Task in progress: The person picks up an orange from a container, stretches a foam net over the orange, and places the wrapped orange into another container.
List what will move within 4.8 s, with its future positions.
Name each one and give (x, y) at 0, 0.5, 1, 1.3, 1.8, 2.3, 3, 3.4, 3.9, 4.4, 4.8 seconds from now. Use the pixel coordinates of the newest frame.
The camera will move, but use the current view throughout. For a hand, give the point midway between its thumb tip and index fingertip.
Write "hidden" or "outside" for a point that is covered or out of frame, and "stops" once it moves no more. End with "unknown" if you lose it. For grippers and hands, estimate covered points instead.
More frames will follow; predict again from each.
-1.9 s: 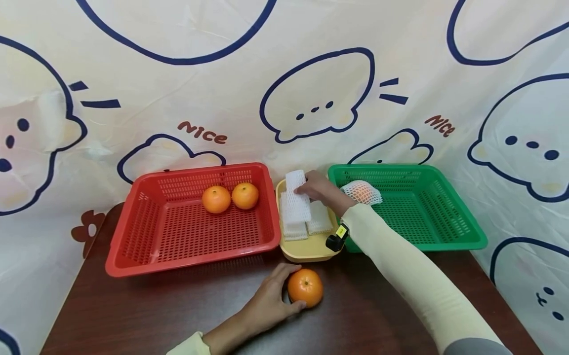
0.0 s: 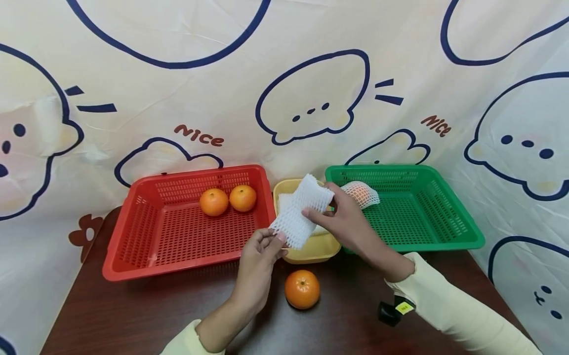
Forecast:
white foam net: (301, 211) (290, 219) (292, 240) (291, 246) (290, 246) (296, 241) (300, 249) (301, 267) (304, 288) stops
left hand: (277, 234) (263, 224) (275, 236) (275, 241) (269, 239) (271, 239) (274, 243) (276, 249) (281, 272) (280, 273) (277, 276)
right hand: (301, 201) (306, 214) (287, 229) (286, 235) (290, 243) (298, 229) (307, 232) (309, 243) (307, 263) (311, 267) (311, 269)

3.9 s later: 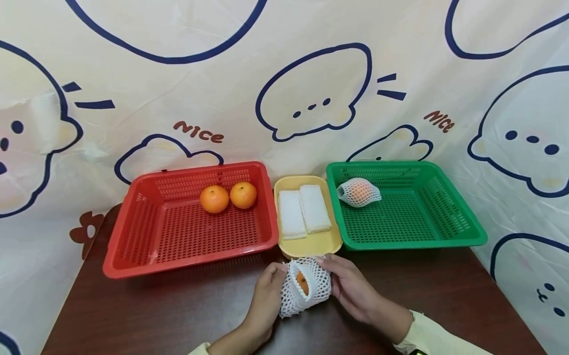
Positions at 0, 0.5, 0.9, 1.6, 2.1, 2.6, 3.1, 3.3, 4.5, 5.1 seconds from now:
orange: (304, 287) (305, 286) (304, 287) (306, 287) (306, 288) (302, 287) (301, 285) (302, 283) (306, 273) (303, 272)
white foam net: (305, 286) (307, 285) (305, 288) (305, 288) (304, 290) (302, 289) (301, 288) (302, 287) (306, 276) (303, 273)
left hand: (281, 270) (280, 271) (278, 274) (278, 273) (278, 275) (275, 275) (275, 274) (278, 274) (278, 259) (299, 267)

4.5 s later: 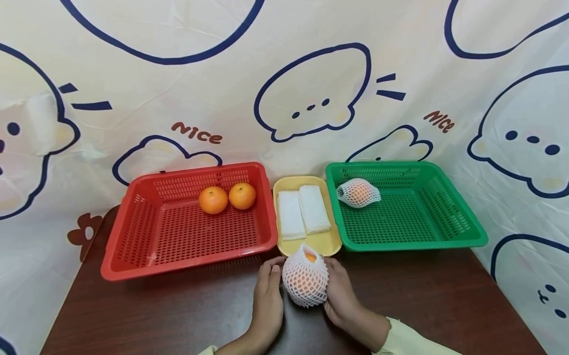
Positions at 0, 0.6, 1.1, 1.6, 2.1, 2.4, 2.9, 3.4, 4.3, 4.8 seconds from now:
orange: (305, 275) (303, 274) (298, 270) (302, 267) (312, 269) (326, 261) (386, 186) (408, 185) (404, 191) (405, 192)
white foam net: (305, 277) (303, 276) (298, 273) (302, 269) (313, 269) (326, 261) (385, 185) (404, 185) (401, 191) (401, 192)
left hand: (277, 261) (298, 268) (289, 262) (290, 260) (301, 264) (311, 257) (345, 247) (353, 246) stops
right hand: (311, 258) (306, 258) (307, 266) (299, 262) (307, 266) (321, 256) (379, 186) (397, 183) (400, 193) (400, 194)

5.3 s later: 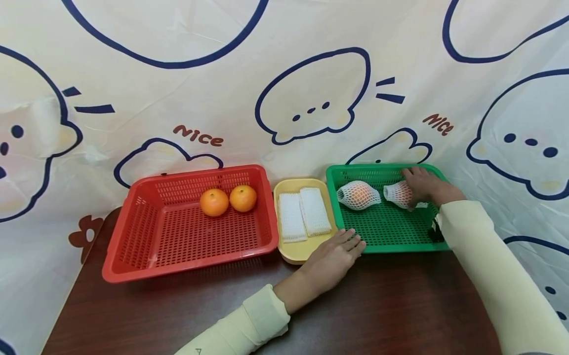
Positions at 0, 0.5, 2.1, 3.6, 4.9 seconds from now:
orange: (243, 198) (243, 198) hidden (294, 251) (304, 291)
left hand: (355, 249) (308, 245) (136, 268) (287, 252) (298, 289)
right hand: (397, 191) (323, 165) unknown

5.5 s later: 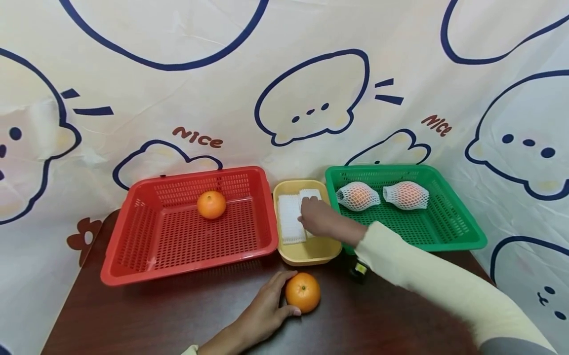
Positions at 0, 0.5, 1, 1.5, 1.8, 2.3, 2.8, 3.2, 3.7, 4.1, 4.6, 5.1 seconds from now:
white foam net: (312, 211) (310, 212) (308, 213) (304, 205) (305, 201) (316, 222) (309, 232) (300, 236) (308, 245) (306, 267) stops
left hand: (295, 291) (294, 290) (295, 290) (295, 291) (296, 291) (295, 290) (285, 265) (269, 246) (276, 244) (282, 254) (278, 256) (287, 265)

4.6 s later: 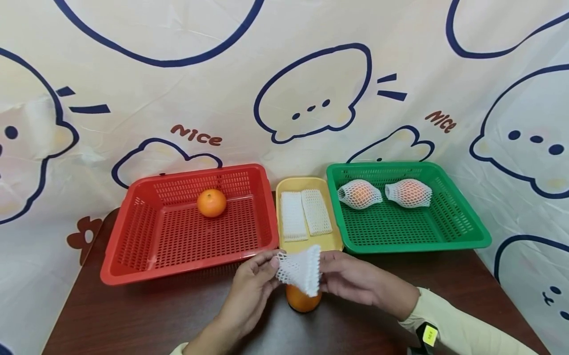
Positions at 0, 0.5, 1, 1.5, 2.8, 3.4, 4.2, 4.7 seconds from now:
orange: (303, 294) (303, 294) (303, 294) (306, 291) (305, 291) (303, 287) (300, 279) (292, 274)
white foam net: (300, 269) (302, 272) (303, 289) (306, 291) (306, 293) (303, 291) (300, 283) (292, 279)
left hand: (278, 256) (287, 265) (283, 271) (279, 275) (278, 277) (285, 275) (286, 264) (281, 258)
right hand: (298, 263) (308, 246) (309, 267) (307, 269) (308, 265) (308, 261) (303, 260) (304, 267)

